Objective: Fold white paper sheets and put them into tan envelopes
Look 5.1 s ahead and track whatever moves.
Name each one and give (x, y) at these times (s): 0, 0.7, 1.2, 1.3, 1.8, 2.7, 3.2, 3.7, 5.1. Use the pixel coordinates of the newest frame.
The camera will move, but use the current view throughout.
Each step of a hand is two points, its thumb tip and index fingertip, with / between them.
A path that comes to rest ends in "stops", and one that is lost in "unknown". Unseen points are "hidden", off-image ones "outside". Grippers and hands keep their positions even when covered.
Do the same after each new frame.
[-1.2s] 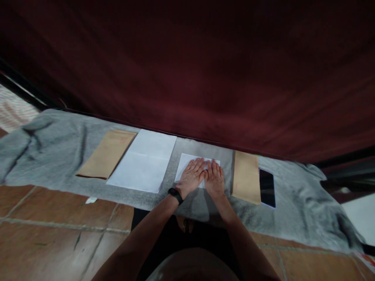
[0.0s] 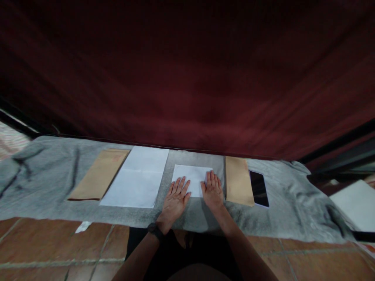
folded white paper sheet: (192, 181) (193, 183) (195, 183) (196, 183) (195, 183) (195, 182) (196, 184) (190, 158) (194, 186)
left hand: (189, 194)/(190, 182) (188, 194)/(187, 182) (178, 190)/(177, 177) (182, 192)/(181, 179) (196, 198)/(194, 187) (197, 200)/(195, 185) (191, 188)/(185, 180) (187, 180)/(195, 171) (191, 187)/(187, 175)
right hand: (203, 183)/(208, 173) (198, 170)/(197, 168) (207, 177)/(205, 180) (207, 179)/(205, 181) (193, 185)/(189, 177) (196, 185)/(195, 175) (203, 200)/(204, 186) (217, 192)/(218, 181) (204, 187)/(206, 176)

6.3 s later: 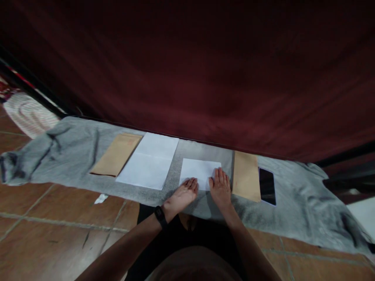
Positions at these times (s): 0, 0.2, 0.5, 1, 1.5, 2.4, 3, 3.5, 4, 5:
left hand: (189, 192)/(199, 188) (188, 192)/(196, 190) (201, 181)/(204, 170) (198, 173)/(196, 162) (197, 172)/(197, 162) (200, 180)/(199, 168) (196, 180)/(195, 168) (208, 175)/(205, 164) (199, 179)/(198, 166) (203, 173)/(204, 163)
right hand: (212, 180)/(217, 170) (211, 178)/(215, 169) (203, 177)/(204, 167) (209, 175)/(212, 166) (204, 172)/(206, 163) (210, 174)/(215, 165) (205, 179)/(207, 169) (210, 182)/(213, 172) (210, 182)/(213, 171) (207, 176)/(208, 166)

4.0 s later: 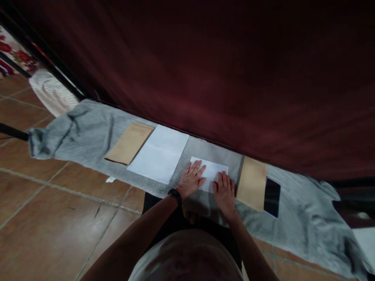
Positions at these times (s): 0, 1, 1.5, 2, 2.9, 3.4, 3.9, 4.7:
left hand: (205, 179)/(205, 167) (210, 175)/(212, 165) (202, 178)/(203, 166) (195, 181)/(195, 168) (193, 190)/(203, 186) (191, 186)/(195, 186) (210, 176)/(208, 164) (215, 199)/(216, 184)
right hand: (215, 183)/(220, 173) (212, 178)/(215, 168) (213, 179)/(217, 169) (215, 189)/(222, 178) (221, 196)/(213, 188) (219, 197)/(213, 191) (219, 196)/(214, 191) (220, 197)/(217, 184)

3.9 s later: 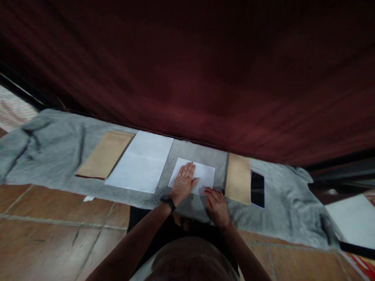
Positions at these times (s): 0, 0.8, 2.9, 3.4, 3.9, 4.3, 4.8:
folded white paper sheet: (193, 176) (192, 176) (194, 169) (192, 177) stops
left hand: (198, 179)/(195, 167) (205, 201)/(204, 185) (184, 170)/(186, 168) (187, 181)/(185, 179) (189, 171)/(188, 160) (202, 173)/(203, 163) (198, 195)/(199, 181)
right hand: (209, 198)/(203, 193) (210, 198)/(205, 185) (226, 179)/(223, 171) (212, 183)/(213, 178) (206, 192)/(207, 193) (202, 194)/(202, 197) (202, 192)/(203, 196)

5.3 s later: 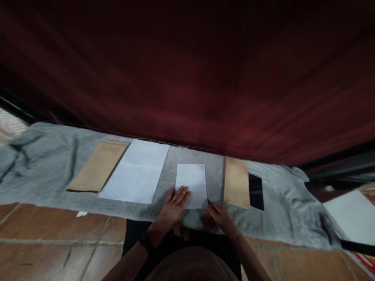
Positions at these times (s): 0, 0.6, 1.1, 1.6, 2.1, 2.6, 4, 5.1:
left hand: (182, 205)/(191, 195) (181, 208)/(190, 197) (183, 210)/(190, 196) (198, 190)/(198, 176) (180, 189)/(179, 176) (189, 202)/(190, 188) (184, 192)/(185, 179) (180, 208)/(186, 206)

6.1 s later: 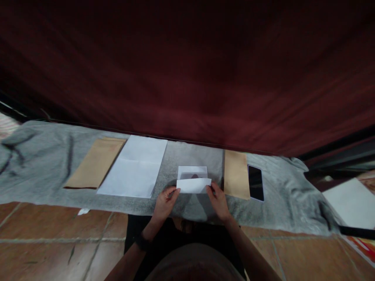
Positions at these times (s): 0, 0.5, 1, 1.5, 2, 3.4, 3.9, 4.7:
left hand: (179, 189)/(181, 191) (179, 181)/(178, 181) (179, 175)/(177, 171) (179, 175)/(177, 171) (182, 177)/(183, 171) (188, 179)/(185, 167) (197, 182)/(197, 171) (187, 179)/(186, 168)
right hand: (208, 187)/(205, 186) (207, 180)/(208, 172) (206, 174)/(207, 167) (196, 180)/(195, 169) (194, 182)/(195, 170) (198, 182)/(200, 171) (201, 181)/(202, 170) (191, 181)/(191, 171)

